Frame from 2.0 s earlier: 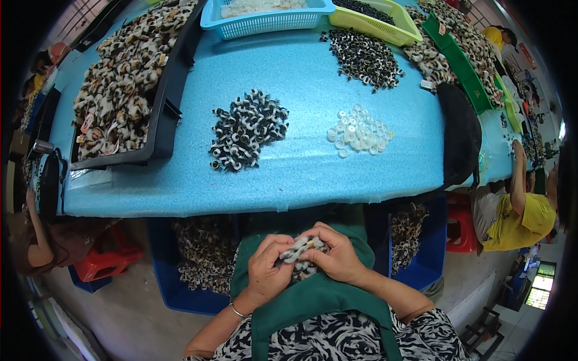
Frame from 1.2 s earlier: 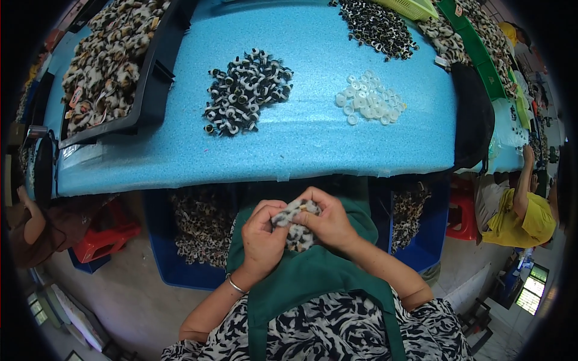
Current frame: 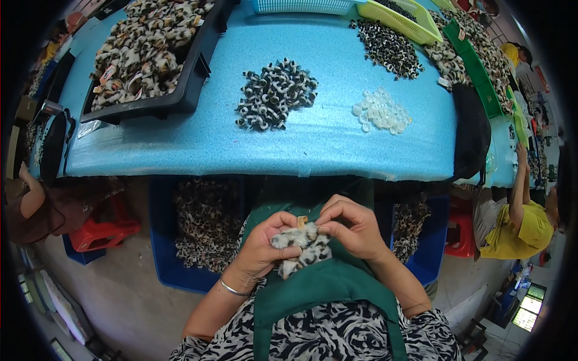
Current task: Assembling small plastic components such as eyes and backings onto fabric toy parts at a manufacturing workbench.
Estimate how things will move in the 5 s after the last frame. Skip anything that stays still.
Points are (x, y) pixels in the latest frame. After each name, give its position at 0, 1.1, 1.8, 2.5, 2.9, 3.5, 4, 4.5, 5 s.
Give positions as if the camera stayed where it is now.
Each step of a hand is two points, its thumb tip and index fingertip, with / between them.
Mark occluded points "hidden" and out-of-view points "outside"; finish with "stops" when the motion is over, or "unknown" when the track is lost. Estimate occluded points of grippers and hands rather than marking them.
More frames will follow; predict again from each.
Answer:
leopard-print plush toy skin: (303, 245) (286, 215) (293, 229) (301, 234) (313, 236) (325, 233) (323, 243) (318, 236) (316, 239)
left hand: (301, 255)/(294, 231) (282, 203)/(285, 192) (284, 204)/(295, 196) (296, 225)/(301, 213) (302, 240)/(310, 226) (309, 235)/(323, 228) (312, 240)/(319, 234) (307, 234)/(314, 227) (308, 235)/(313, 228)
right hand: (319, 230)/(319, 222) (296, 137)/(295, 123) (301, 212)/(298, 204) (308, 242)/(306, 231) (318, 234)/(319, 220) (329, 235)/(332, 229) (327, 238)/(331, 230) (328, 234)/(330, 231) (324, 234)/(331, 233)

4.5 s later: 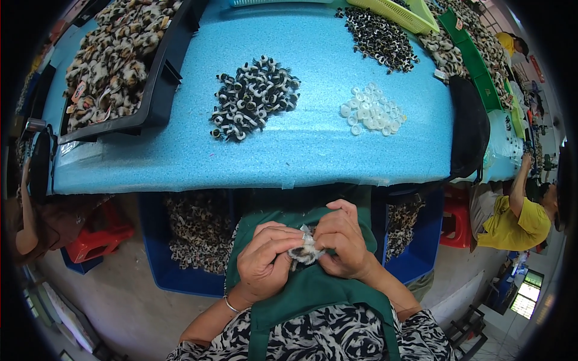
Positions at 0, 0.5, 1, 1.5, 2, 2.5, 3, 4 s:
leopard-print plush toy skin: (306, 248) (305, 251) (310, 253) (300, 240) (308, 229) (304, 244) (292, 255) (307, 265)
translucent plastic backing washer: hidden hidden hidden (354, 133) (355, 132) (328, 183) (295, 239) hidden
left hand: (295, 246)/(301, 241) (296, 247)/(300, 241) (304, 253)/(307, 244) (294, 238)/(295, 232) (298, 233)/(302, 231) (298, 246)/(308, 238) (292, 251)/(296, 243) (297, 267)/(307, 268)
right hand: (317, 244)/(318, 244) (313, 244)/(319, 246) (325, 245)/(325, 249) (318, 248)/(316, 244) (358, 140)/(364, 127) (311, 208)/(312, 201) (306, 246)/(298, 235) (317, 242)/(311, 236)

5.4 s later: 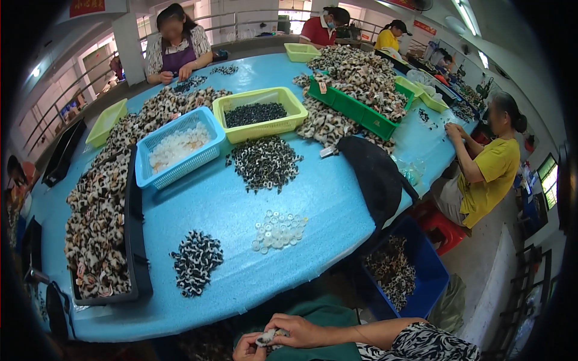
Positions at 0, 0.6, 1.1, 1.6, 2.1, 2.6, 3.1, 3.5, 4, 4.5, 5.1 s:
leopard-print plush toy skin: (269, 338) (273, 328) (277, 327) (273, 336) (281, 344) (282, 346) (282, 342) (285, 339) (282, 337) (279, 343) (278, 359)
black fur-trimmed toy eye: hidden hidden hidden hidden hidden hidden hidden hidden hidden (285, 338) (274, 356)
left hand: (263, 338)/(258, 336) (269, 334)/(264, 332) (269, 331)/(265, 329) (264, 340)/(262, 337) (275, 349)/(270, 344) (272, 351)/(273, 345) (271, 348)/(271, 341) (273, 347)/(273, 342) (275, 343)/(270, 340) (274, 350)/(276, 337) outside/(276, 344)
right hand: (271, 340)/(267, 331) (270, 331)/(267, 325) (276, 327)/(272, 319) (272, 334)/(266, 328) (288, 344)/(274, 338) (282, 336)/(277, 334) (284, 346)/(275, 334) (283, 343)/(280, 333) (280, 338)/(280, 331) (277, 331)/(280, 328) (265, 351)/(265, 346)

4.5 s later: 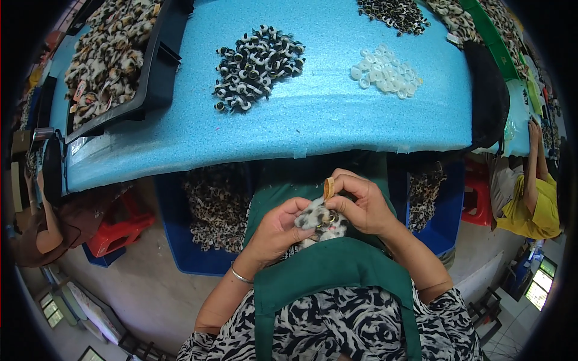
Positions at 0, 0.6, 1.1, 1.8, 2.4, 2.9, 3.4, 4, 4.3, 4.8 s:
leopard-print plush toy skin: (322, 222) (318, 248) (317, 249) (297, 200) (308, 221) (307, 213) (309, 210) (303, 200) (305, 202) (308, 212)
black fur-trimmed toy eye: (332, 218) (315, 242) (313, 232) (300, 205) hidden hidden hidden hidden hidden hidden
black fur-trimmed toy eye: hidden hidden hidden hidden hidden hidden hidden (323, 94) (331, 193) hidden
left hand: (313, 230)/(319, 212) (284, 254)/(317, 221) (294, 246)/(308, 217) (285, 213)/(303, 198) (292, 223)/(306, 227) (313, 218)/(298, 192) (303, 216)/(307, 205) (297, 182)/(301, 181) (304, 189)/(308, 185) (314, 205)/(316, 205)
right hand: (327, 204)/(331, 201) (308, 230)/(312, 224) (304, 222)/(303, 215) (311, 232)/(320, 218) (337, 208)/(340, 171) (321, 207)/(316, 207) (320, 117)/(325, 110) (325, 104)/(319, 88) (332, 197)/(328, 187) (320, 228)/(327, 210)

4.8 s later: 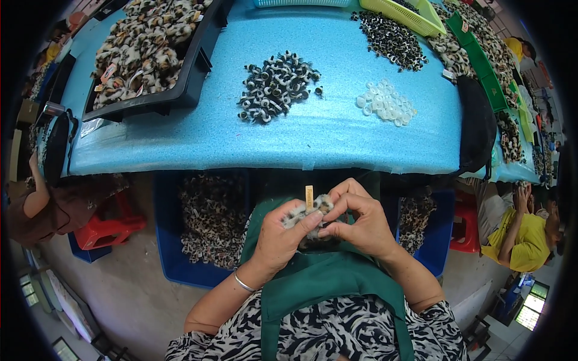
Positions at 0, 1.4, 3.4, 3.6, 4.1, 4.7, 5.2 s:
leopard-print plush toy skin: (311, 219) (337, 240) (321, 240) (323, 233) (324, 220) (313, 221) (317, 239)
left hand: (317, 213)/(317, 215) (339, 256)/(342, 234) (314, 240)/(328, 229) (319, 238)/(327, 222) (321, 226)/(324, 208) (306, 222)/(310, 209) (312, 244)/(313, 233)
right hand: (320, 234)/(328, 219) (346, 234)/(350, 225) (327, 247)/(327, 220) (327, 234)/(326, 221) (326, 217)/(321, 208) (320, 217)/(321, 208) (335, 246)/(327, 220)

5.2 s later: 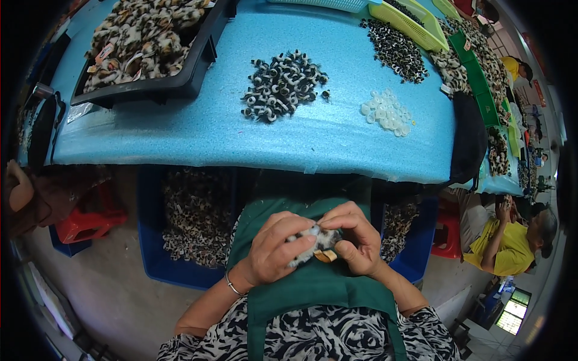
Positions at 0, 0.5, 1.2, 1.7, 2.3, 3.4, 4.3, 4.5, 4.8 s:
leopard-print plush toy skin: (315, 244) (298, 227) (230, 205) (193, 212) hidden hidden hidden hidden hidden
leopard-print plush toy skin: hidden hidden hidden hidden (261, 96) (322, 229) (297, 202) (306, 205) (314, 224)
black fur-trimmed toy eye: (325, 95) (325, 95) (325, 95) (325, 95) (325, 95) (325, 95) (333, 122) hidden hidden
left hand: (308, 249)/(313, 238) (299, 228)/(294, 213) (224, 222)/(226, 215) (202, 219)/(196, 221) (227, 216)/(195, 190) (313, 222)/(319, 213) (283, 194)/(295, 183) (300, 195)/(307, 187) (307, 202)/(315, 198)
right hand: (334, 251)/(325, 224) (319, 221)/(320, 218) (244, 74)/(234, 65) outside (294, 84)/(286, 40) (333, 205)/(328, 203) (337, 134)/(339, 124) (327, 209)/(326, 194) (325, 221)/(325, 208)

